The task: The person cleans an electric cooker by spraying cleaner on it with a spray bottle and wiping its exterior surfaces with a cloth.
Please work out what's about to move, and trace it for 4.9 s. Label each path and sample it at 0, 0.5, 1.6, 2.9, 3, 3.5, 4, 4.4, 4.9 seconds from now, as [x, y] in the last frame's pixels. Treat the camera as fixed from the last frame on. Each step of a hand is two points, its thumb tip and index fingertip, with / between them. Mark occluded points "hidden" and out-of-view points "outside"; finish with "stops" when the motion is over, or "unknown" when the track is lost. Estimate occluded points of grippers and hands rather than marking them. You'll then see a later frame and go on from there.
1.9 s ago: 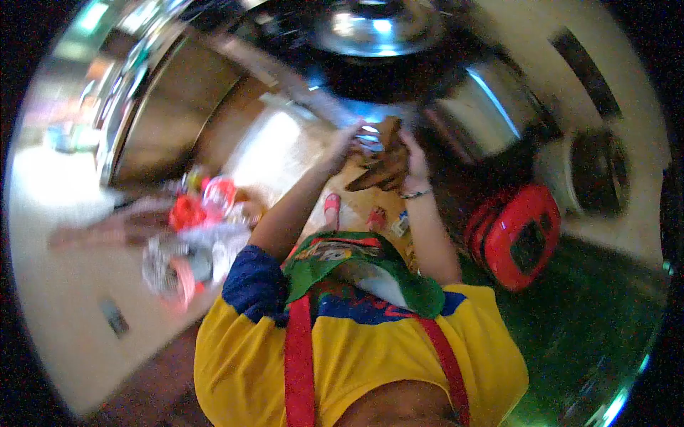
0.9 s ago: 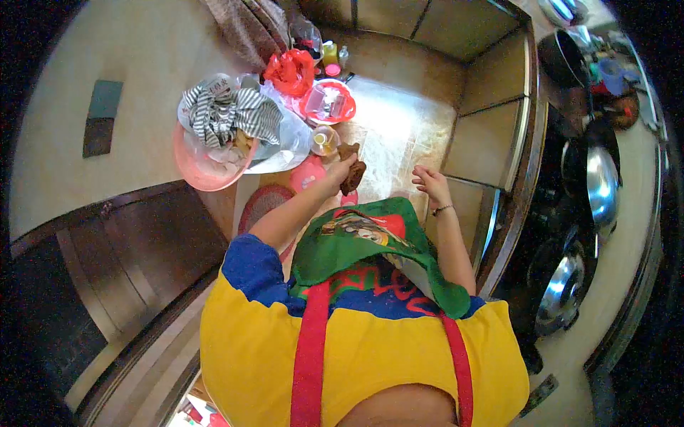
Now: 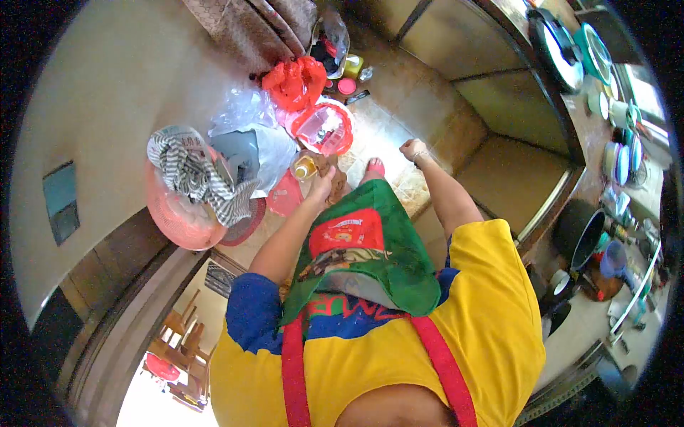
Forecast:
brown cleaning cloth: [336, 181] [354, 106] [372, 102] outside [370, 423] outside outside outside [373, 412]
white spray bottle: [367, 75] [367, 75] [394, 112] outside outside [357, 426] [364, 426] outside [351, 419]
left hand: [335, 166]/[341, 173] [357, 97]/[353, 108] [378, 118]/[380, 99] outside [360, 425]/[372, 423] outside/[371, 425] outside/[376, 425] outside/[374, 426] [356, 416]/[370, 411]
right hand: [399, 148]/[403, 148] [378, 83]/[377, 82] [393, 112]/[396, 113] outside outside outside outside/[380, 423] outside [367, 416]/[368, 414]

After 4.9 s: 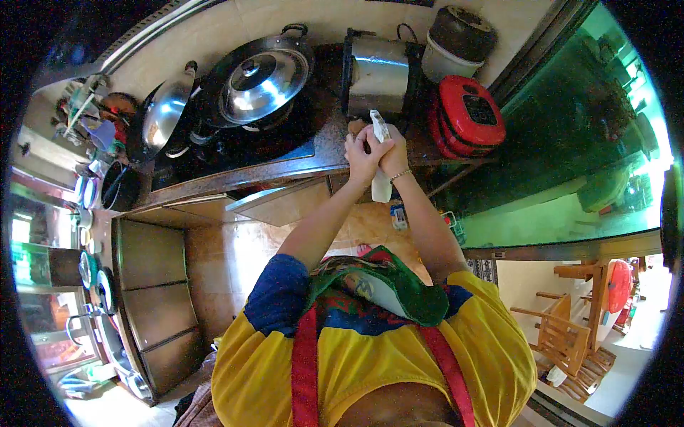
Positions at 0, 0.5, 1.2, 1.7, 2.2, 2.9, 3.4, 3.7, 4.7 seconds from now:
brown cleaning cloth: [357, 129] [372, 121] [381, 154] [404, 149] [400, 155] [372, 121] [364, 82] [373, 49] [354, 66]
white spray bottle: [381, 160] [391, 155] [468, 171] [518, 143] [514, 118] stops
left hand: [388, 143]/[369, 128] [405, 145]/[386, 122] [392, 153]/[386, 139] [414, 152]/[411, 137] [401, 149]/[406, 137] [371, 120]/[369, 110] [353, 76]/[346, 59] [351, 72]/[346, 53] [346, 79]/[340, 59]
right hand: [367, 132]/[372, 129] [383, 128]/[391, 127] [465, 151]/[474, 154] [517, 128]/[524, 129] [506, 123]/[514, 122] [376, 122]/[379, 111] [365, 91]/[361, 77] [372, 61]/[371, 50] [361, 76]/[356, 65]

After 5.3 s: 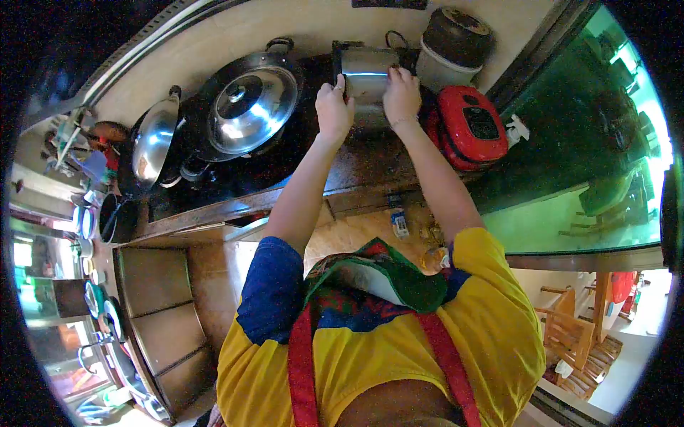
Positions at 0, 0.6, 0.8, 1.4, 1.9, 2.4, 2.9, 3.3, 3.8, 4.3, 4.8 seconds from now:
brown cleaning cloth: [395, 73] [357, 101] [368, 72] [356, 91] [361, 87] [361, 89] [350, 87] [359, 89] [350, 86] [352, 85] [348, 91]
left hand: [351, 100]/[341, 77] [344, 97]/[334, 73] [342, 97]/[332, 73] [342, 96]/[332, 72] [341, 92]/[332, 71] [339, 91]/[330, 69] [340, 91]/[331, 67] [338, 92]/[329, 68] [337, 89]/[328, 65] [347, 109]/[343, 83] [349, 104]/[340, 83]
right hand: [389, 88]/[388, 73] [361, 115]/[355, 104] [372, 89]/[364, 82] [359, 100]/[356, 92] [367, 96]/[363, 88] [366, 98]/[361, 91] [363, 95]/[355, 89] [364, 98]/[357, 93] [359, 92]/[351, 86] [359, 93]/[351, 85] [349, 94]/[349, 90]

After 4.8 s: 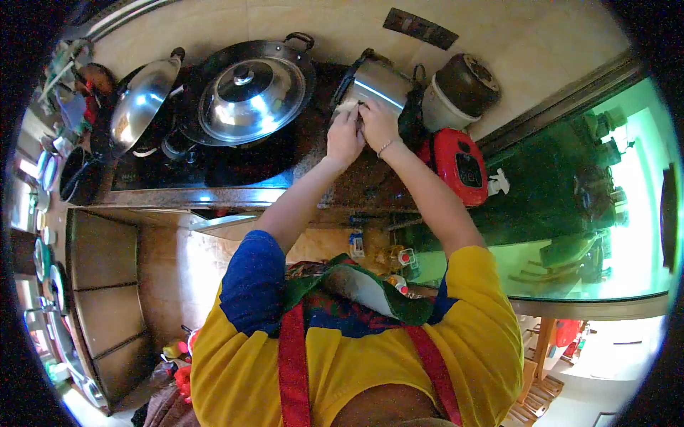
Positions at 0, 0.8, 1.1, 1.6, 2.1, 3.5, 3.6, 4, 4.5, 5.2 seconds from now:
brown cleaning cloth: [361, 110] [375, 111] [384, 103] [383, 88] [375, 76] [367, 73] [366, 73] [363, 73] [359, 84] [369, 75]
stainless steel electric cooker: [376, 95] [385, 88] [390, 81] [393, 77] [388, 75] stops
left hand: [359, 123]/[357, 100] [349, 100]/[354, 92] [359, 92]/[360, 85] [361, 95]/[364, 78] [376, 98]/[372, 82] [376, 100]/[364, 77] [375, 100]/[360, 78] [370, 105]/[358, 78] [371, 110]/[355, 85] [372, 102]/[360, 76]
right hand: [362, 114]/[361, 110] [380, 121]/[376, 113] [387, 112]/[382, 105] [387, 96]/[382, 88] [379, 84]/[375, 77] [368, 80]/[365, 74] [368, 78]/[366, 73] [365, 80]/[363, 72] [360, 86]/[360, 80] [367, 79]/[368, 74]

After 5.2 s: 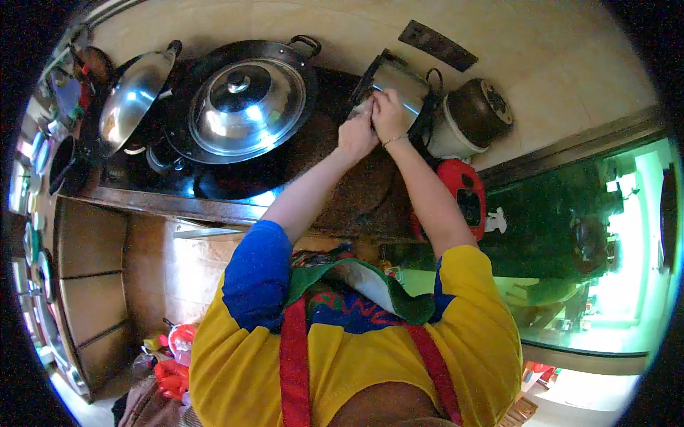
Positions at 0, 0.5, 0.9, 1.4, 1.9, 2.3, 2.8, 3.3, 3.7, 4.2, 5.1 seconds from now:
brown cleaning cloth: [376, 96] [380, 95] [380, 98] [377, 107] [375, 110] [377, 105] [379, 94] [364, 100] [368, 96] [407, 110] [413, 120]
left hand: [376, 126]/[367, 96] [373, 124]/[374, 96] [368, 128]/[371, 99] [364, 134]/[372, 104] [362, 140]/[369, 107] [368, 135]/[374, 102] [362, 131]/[371, 94] [368, 136]/[352, 99] [362, 135]/[359, 99] [383, 137]/[398, 105] [389, 138]/[408, 115]
right hand: [374, 101]/[376, 94] [382, 100]/[383, 95] [380, 100]/[382, 93] [381, 111]/[381, 105] [377, 115]/[378, 108] [380, 111]/[381, 103] [380, 99]/[380, 96] [360, 106]/[361, 101] [370, 99]/[370, 93] [403, 118]/[408, 109] [410, 128]/[414, 124]

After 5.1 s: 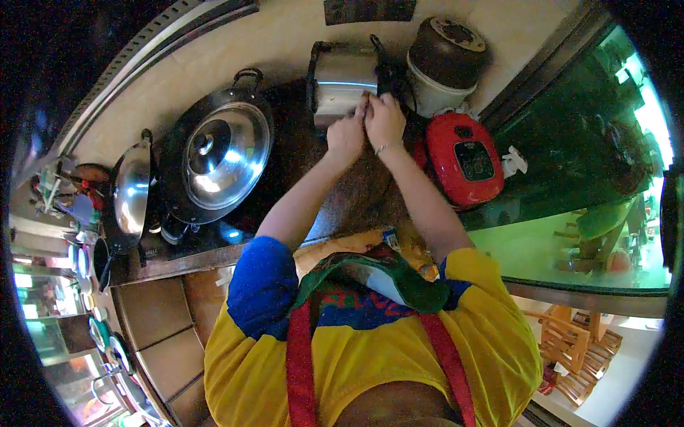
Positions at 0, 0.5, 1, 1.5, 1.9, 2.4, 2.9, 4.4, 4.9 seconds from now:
brown cleaning cloth: [369, 98] [374, 102] [376, 104] [376, 85] [372, 120] [370, 93] [369, 126] [328, 76] [322, 74]
left hand: [355, 127]/[362, 96] [360, 128]/[368, 99] [362, 130]/[371, 101] [367, 96]/[369, 84] [365, 127]/[371, 112] [363, 96]/[364, 86] [362, 128]/[367, 117] [331, 107]/[309, 88] [332, 116]/[308, 96]
right hand: [370, 108]/[372, 102] [375, 113]/[377, 104] [378, 112]/[379, 103] [383, 88]/[385, 80] [378, 123]/[377, 112] [375, 93]/[378, 85] [374, 129]/[375, 116] [328, 71]/[326, 64] [326, 78]/[323, 75]

